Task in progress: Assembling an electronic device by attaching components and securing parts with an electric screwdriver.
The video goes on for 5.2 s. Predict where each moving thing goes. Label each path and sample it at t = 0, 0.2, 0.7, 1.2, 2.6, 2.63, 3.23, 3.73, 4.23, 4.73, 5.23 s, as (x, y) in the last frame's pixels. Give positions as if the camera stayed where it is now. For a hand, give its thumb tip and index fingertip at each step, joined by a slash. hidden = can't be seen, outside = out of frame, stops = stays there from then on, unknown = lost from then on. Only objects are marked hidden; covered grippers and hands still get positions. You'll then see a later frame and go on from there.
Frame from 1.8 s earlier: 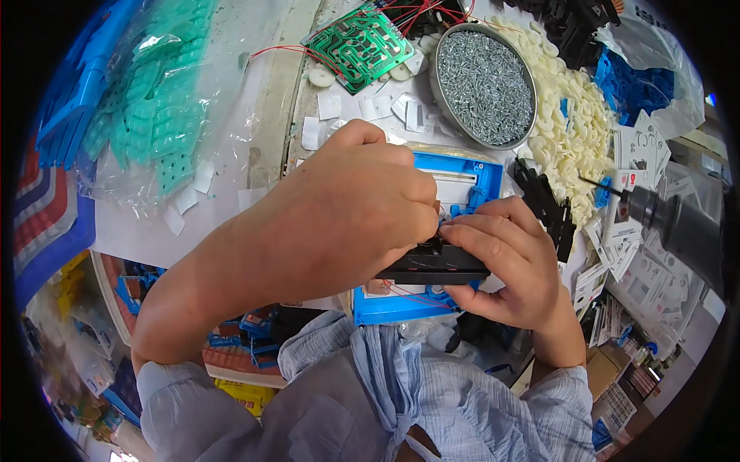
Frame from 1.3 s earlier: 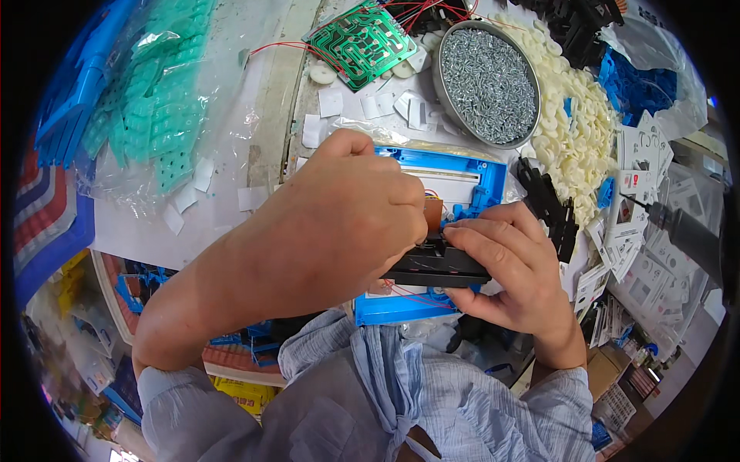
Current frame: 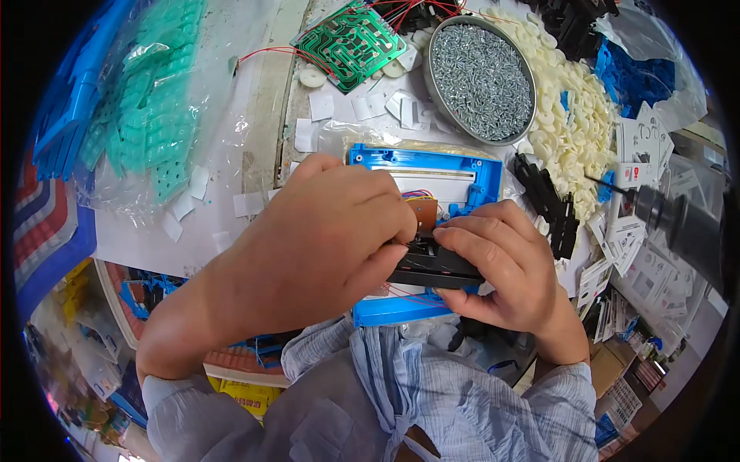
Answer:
black plastic slot mechanism: (430, 266) (426, 266) (420, 268) (443, 269) (446, 277) (443, 278) (421, 270) (419, 272) (425, 262) stops
gray electric screwdriver: (691, 231) (691, 231) (691, 231) (691, 231) (691, 231) (691, 231) (691, 231) (691, 231) (691, 231) (697, 268) (692, 286)
left hand: (391, 257)/(394, 241) (391, 249)/(390, 237) (377, 241)/(376, 234) (388, 245)/(381, 236) (378, 281)/(387, 257) (379, 284)/(389, 258) (377, 289)/(396, 241) (388, 287)/(405, 242) (384, 282)/(410, 237) stops
right hand: (448, 283)/(444, 231) (448, 284)/(443, 232) (444, 288)/(438, 232) (447, 282)/(449, 229) (442, 291)/(434, 240) (442, 291)/(433, 240) (442, 288)/(424, 245) (440, 293)/(424, 244) unknown

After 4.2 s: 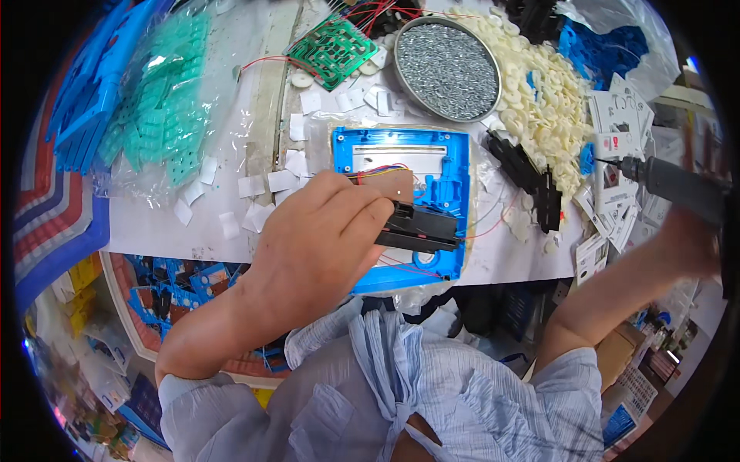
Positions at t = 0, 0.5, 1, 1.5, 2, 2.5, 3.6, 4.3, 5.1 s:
gray electric screwdriver: (684, 189) (673, 193) (664, 200) (652, 217) (651, 205) (660, 212) (688, 184) (608, 220) (619, 223)

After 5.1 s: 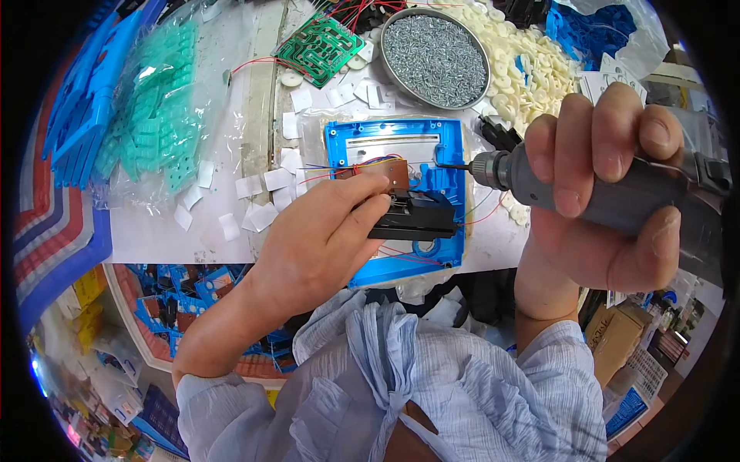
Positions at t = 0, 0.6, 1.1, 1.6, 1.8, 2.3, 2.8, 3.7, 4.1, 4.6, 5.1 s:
gray electric screwdriver: (613, 194) (614, 193) (616, 255) (612, 290) (611, 292) (613, 288) (610, 255) (590, 240) (644, 131) (693, 144) (693, 144)
left hand: (370, 246)/(385, 201) (367, 244)/(385, 196) (396, 240)/(400, 196) (400, 246)/(402, 236) (396, 246)/(396, 233) (401, 257)/(397, 234) (381, 239)/(383, 203) (392, 241)/(388, 201) (387, 240)/(380, 202) (391, 240)/(385, 201) (394, 241)/(388, 199)
right hand: (661, 258)/(662, 144) (665, 263)/(664, 142) (668, 381)/(707, 279) (645, 419)/(686, 333) (633, 419)/(674, 334) (637, 402)/(672, 318) (655, 348)/(674, 263) (607, 338)/(628, 227) (635, 155)/(655, 74) (409, 241)/(414, 195) (410, 244)/(412, 198)

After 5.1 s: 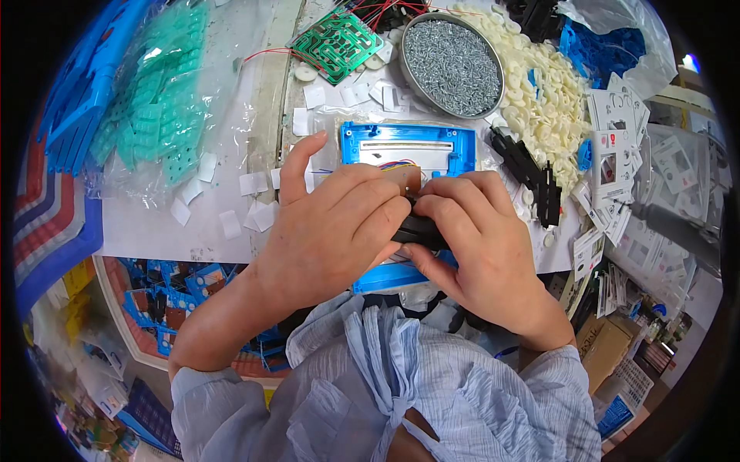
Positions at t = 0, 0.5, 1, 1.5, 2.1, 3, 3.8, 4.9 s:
gray electric screwdriver: (684, 233) (684, 233) (648, 177) (604, 244) (590, 261) (622, 252) (586, 266) (672, 203)
left hand: (402, 247)/(399, 205) (393, 248)/(395, 209) (393, 252)/(402, 206) (389, 248)/(398, 204) (390, 233)/(393, 208) (390, 249)/(391, 214) stops
right hand: (417, 251)/(424, 206) (672, 397)/(699, 371) unknown

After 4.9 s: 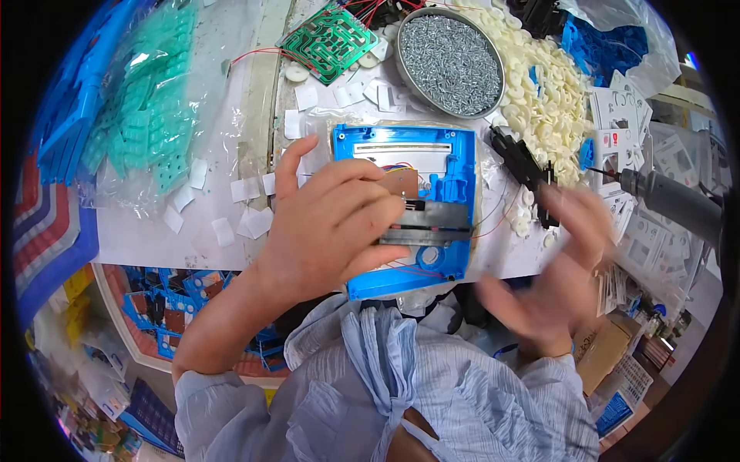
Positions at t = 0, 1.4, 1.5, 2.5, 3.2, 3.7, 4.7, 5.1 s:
black plastic slot mechanism: (419, 223) (413, 148) (412, 150) hidden (436, 149) (440, 150) hidden hidden
blue casing with wiring: (425, 189) (425, 189) (425, 189) (425, 189) (425, 189) (425, 220) hidden hidden
gray electric screwdriver: (684, 206) (684, 206) (684, 206) (679, 217) (655, 163) (620, 115) (681, 151) (681, 151)
round blue plastic part: hidden hidden hidden hidden hidden hidden (560, 32) (516, 51)
left hand: (391, 253)/(390, 214) (383, 204)/(398, 151) (380, 204)/(396, 152) (469, 144)/(468, 139) (416, 174)/(419, 142) (423, 170)/(430, 135) (162, 329)/(146, 319) (269, 286)/(265, 251)
right hand: (507, 279)/(560, 269) (460, 184)/(451, 139) (461, 195)/(450, 142) (697, 237)/(710, 164) (633, 157)/(637, 87) (507, 98)/(522, 83) (562, 35)/(571, 27) (541, 63)/(555, 20)

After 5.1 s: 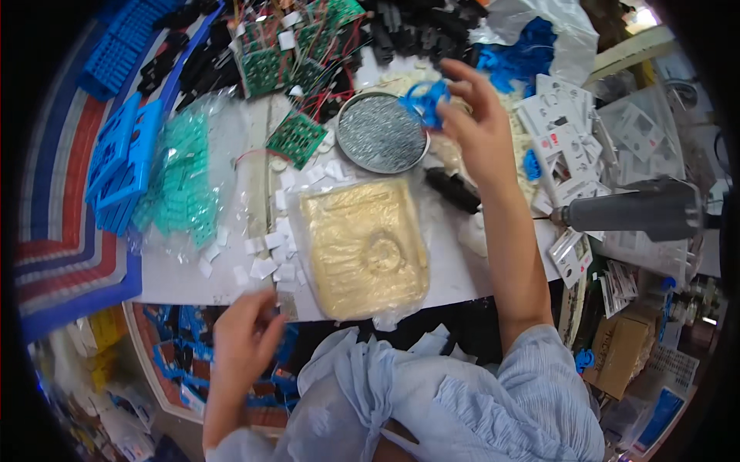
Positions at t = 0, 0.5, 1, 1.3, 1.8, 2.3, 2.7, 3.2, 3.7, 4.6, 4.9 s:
round blue plastic part: (425, 104) (382, 228) (390, 252) (386, 252) (387, 252) (381, 259) (381, 259) (381, 259) (381, 259) hidden hidden
blue panel with keypad holes: hidden hidden hidden hidden hidden hidden (117, 142) (90, 108) (290, 175) (322, 207) (321, 203)
white printed faceplate: hidden hidden hidden hidden hidden hidden hidden (540, 248) (313, 194) (311, 225) (304, 237)
left hand: (275, 319)/(271, 292) (376, 244)/(368, 234) (373, 308)/(374, 284) (382, 303)/(389, 273) (377, 306)/(382, 273) (365, 300)/(376, 276) (90, 144)/(74, 155) (68, 113)/(63, 120) (266, 211)/(246, 173) (274, 236)/(262, 186) (272, 247)/(263, 201)
right hand: (438, 107)/(443, 64) (413, 255)/(424, 235) (407, 245)/(405, 236) (397, 251)/(392, 240) (424, 269)/(415, 241) (570, 164)/(587, 142) (618, 159)/(631, 147) (535, 234)/(530, 179) (362, 217)/(398, 132) (367, 256)/(357, 194) (359, 274)/(352, 201)

